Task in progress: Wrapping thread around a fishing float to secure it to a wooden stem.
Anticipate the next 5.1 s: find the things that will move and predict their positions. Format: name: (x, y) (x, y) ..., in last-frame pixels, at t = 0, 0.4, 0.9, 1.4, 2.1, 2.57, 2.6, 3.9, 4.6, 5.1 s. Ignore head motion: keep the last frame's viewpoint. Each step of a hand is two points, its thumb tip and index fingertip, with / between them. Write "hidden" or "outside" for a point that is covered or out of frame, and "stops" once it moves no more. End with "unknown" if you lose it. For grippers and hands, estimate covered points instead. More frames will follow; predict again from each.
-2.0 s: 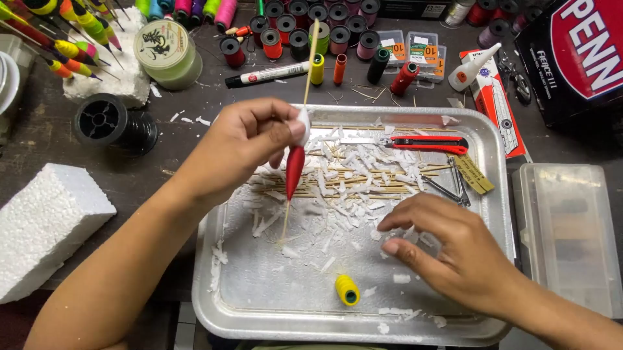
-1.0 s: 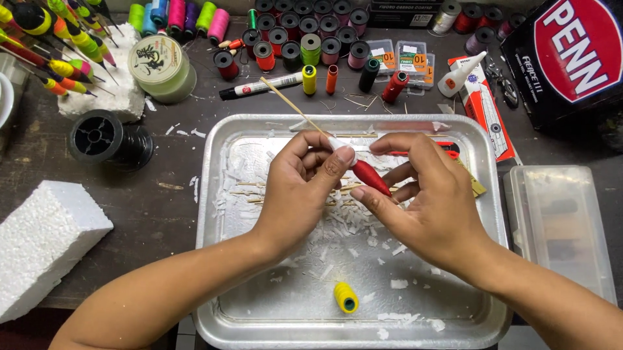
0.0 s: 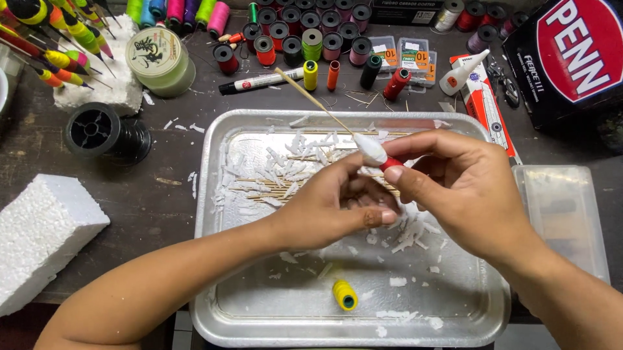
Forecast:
red and white fishing float on a wooden stem: (385, 160) (402, 158) (390, 178) (372, 186) (376, 189) (374, 187) (374, 187) (395, 192) (400, 197) (402, 197)
left hand: (393, 219)/(394, 177) (344, 194)/(350, 189) (351, 192)/(353, 153) (365, 189)/(359, 170) (365, 191)/(361, 173) (364, 189)/(358, 170) (364, 190)/(358, 170) (374, 206)/(368, 186) (375, 199)/(371, 193) (375, 196)/(375, 190)
right hand: (387, 173)/(384, 152) (406, 165)/(400, 155) (391, 189)/(391, 172) (375, 200)/(383, 174) (382, 199)/(390, 174) (374, 196)/(380, 180) (374, 196)/(379, 178) (393, 200)/(388, 179) (406, 195)/(376, 193) (411, 194)/(386, 194)

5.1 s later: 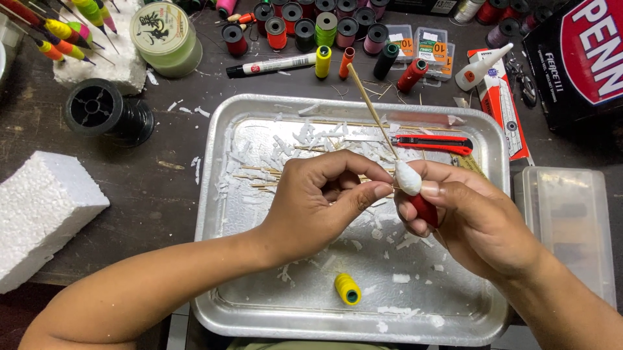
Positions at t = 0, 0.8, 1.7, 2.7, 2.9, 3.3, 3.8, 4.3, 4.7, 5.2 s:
red and white fishing float on a wooden stem: (414, 193) (414, 203) (418, 207) (408, 202) (401, 203) (397, 188) (407, 168) (409, 159) (404, 165) (374, 137)
left hand: (387, 191)/(387, 185) (394, 195)/(389, 187) (403, 202)/(401, 183) (409, 198)/(409, 171) (403, 196)/(392, 189) (392, 187)/(383, 168) (369, 163)/(373, 145) (384, 169)/(386, 172) (380, 168)/(388, 139) (355, 144)/(359, 123)
right hand: (424, 190)/(396, 189) (422, 198)/(399, 197) (427, 194)/(419, 190) (414, 208)/(402, 199) (407, 211)/(391, 200) (392, 212)/(399, 172) (404, 179)/(407, 151) (410, 167)/(408, 142) (407, 171)/(400, 148) (434, 170)/(443, 134)

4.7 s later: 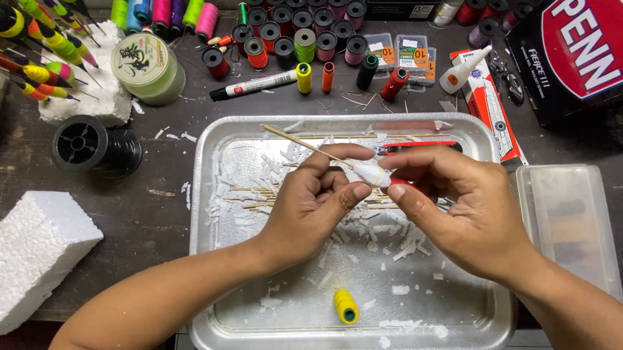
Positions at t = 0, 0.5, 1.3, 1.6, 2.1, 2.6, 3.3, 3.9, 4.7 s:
red and white fishing float on a wooden stem: (389, 182) (357, 155) (367, 148) (367, 153) stops
left hand: (365, 187)/(371, 156) (338, 165)/(342, 142) (343, 169)/(345, 172) (347, 171)/(347, 171) (346, 173)/(348, 171) (347, 173)/(348, 170) (348, 173)/(351, 171) stops
right hand: (393, 188)/(385, 164) (421, 184)/(427, 148) (428, 156)/(433, 154) (429, 161)/(434, 159) (430, 163)/(434, 161) (429, 166)/(432, 163) (431, 171)/(431, 169) (433, 171)/(433, 171) (434, 173)/(428, 178)

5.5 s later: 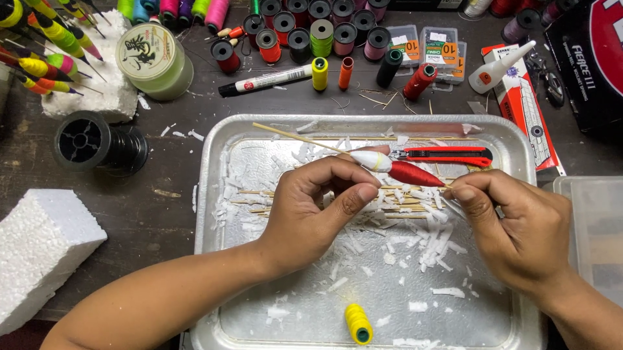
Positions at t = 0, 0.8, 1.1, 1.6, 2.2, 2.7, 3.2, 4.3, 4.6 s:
right hand: (462, 187)/(454, 191) (458, 177)/(463, 180) (462, 180)/(466, 177) (462, 183)/(465, 179) (465, 182)/(466, 180) (469, 185)/(465, 185) stops

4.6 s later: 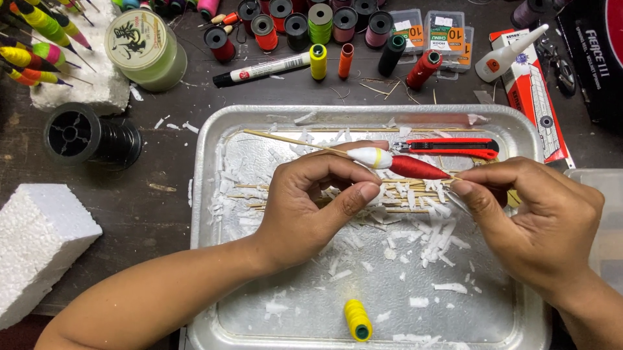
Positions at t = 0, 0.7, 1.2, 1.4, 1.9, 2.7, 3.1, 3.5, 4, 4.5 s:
right hand: (458, 178)/(467, 181) (465, 180)/(468, 180) (465, 176)/(469, 179) (466, 175)/(469, 178) (470, 177)/(469, 178) (475, 178)/(470, 188) (477, 179)/(468, 191) (477, 177)/(467, 195) (471, 180)/(466, 194) (459, 173)/(473, 176)

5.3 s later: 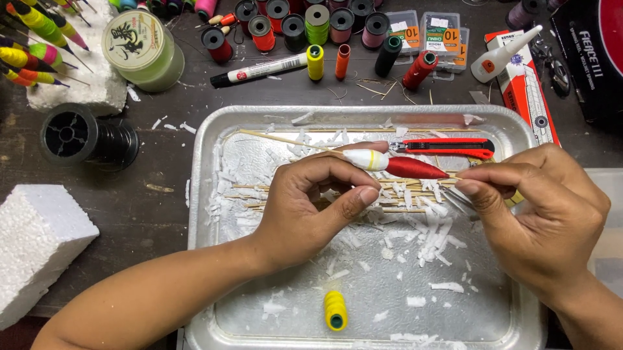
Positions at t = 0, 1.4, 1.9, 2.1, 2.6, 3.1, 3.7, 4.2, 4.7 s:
left hand: (373, 192)/(375, 193) (374, 195)/(375, 196) (374, 198)/(377, 199) (376, 197)/(376, 199) (371, 189)/(371, 188) (373, 188)/(373, 184) (373, 187)/(374, 180) (374, 186)/(376, 184) (375, 189)/(375, 187)
right hand: (459, 177)/(472, 173) (476, 177)/(469, 185) (471, 181)/(464, 197) (466, 180)/(461, 191) (451, 175)/(463, 172) (452, 175)/(466, 168) (452, 179)/(462, 166) (459, 179)/(463, 172) (458, 180)/(463, 176)

